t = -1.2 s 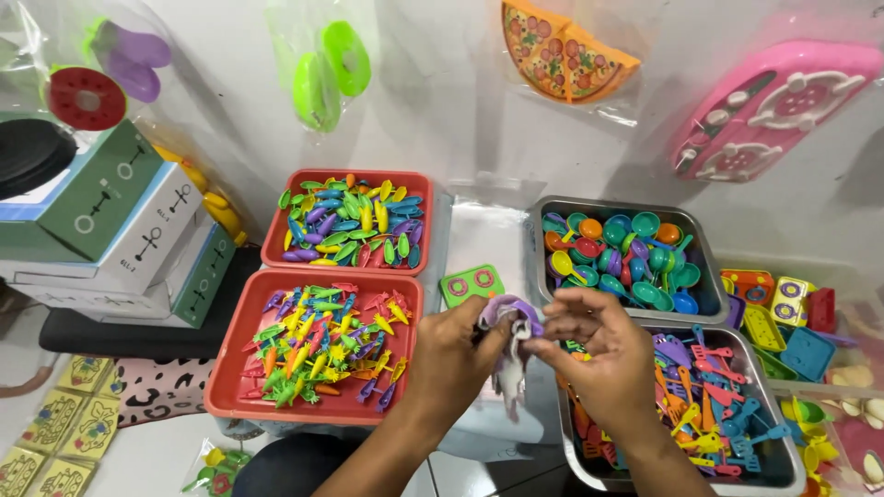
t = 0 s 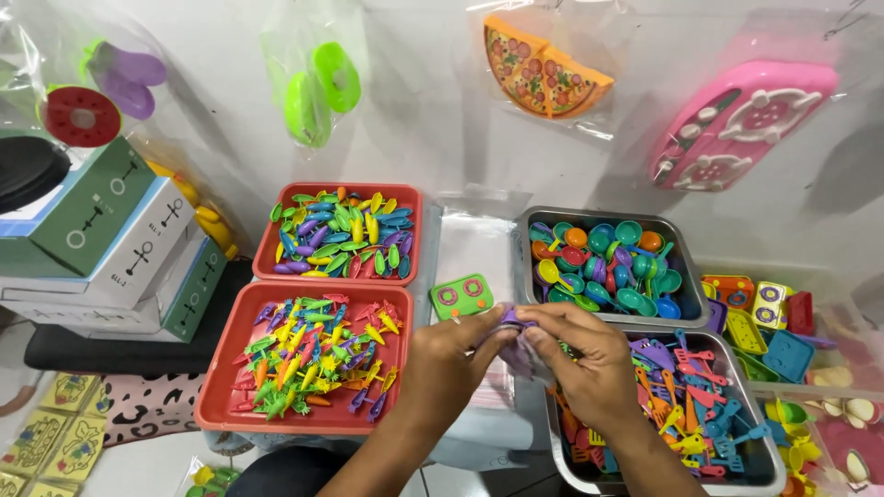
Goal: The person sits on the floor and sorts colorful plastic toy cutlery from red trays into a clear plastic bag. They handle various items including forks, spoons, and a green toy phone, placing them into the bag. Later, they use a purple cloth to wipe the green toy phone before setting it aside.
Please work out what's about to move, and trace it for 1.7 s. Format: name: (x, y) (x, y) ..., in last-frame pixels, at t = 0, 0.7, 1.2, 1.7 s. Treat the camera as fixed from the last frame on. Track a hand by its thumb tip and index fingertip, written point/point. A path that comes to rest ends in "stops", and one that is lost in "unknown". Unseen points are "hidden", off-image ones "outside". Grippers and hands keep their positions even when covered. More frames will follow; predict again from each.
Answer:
light purple cloth: (519, 347) (506, 311) (511, 326) (505, 339)
small dark purple plastic toy: (512, 318) (534, 311) (530, 322) hidden
left hand: (506, 334)/(502, 304) (506, 335)/(507, 313) (514, 331)/(513, 309) (502, 354)/(511, 317)
right hand: (530, 339)/(516, 315) (547, 327)/(543, 300) (538, 337)/(532, 315) (520, 343)/(510, 325)

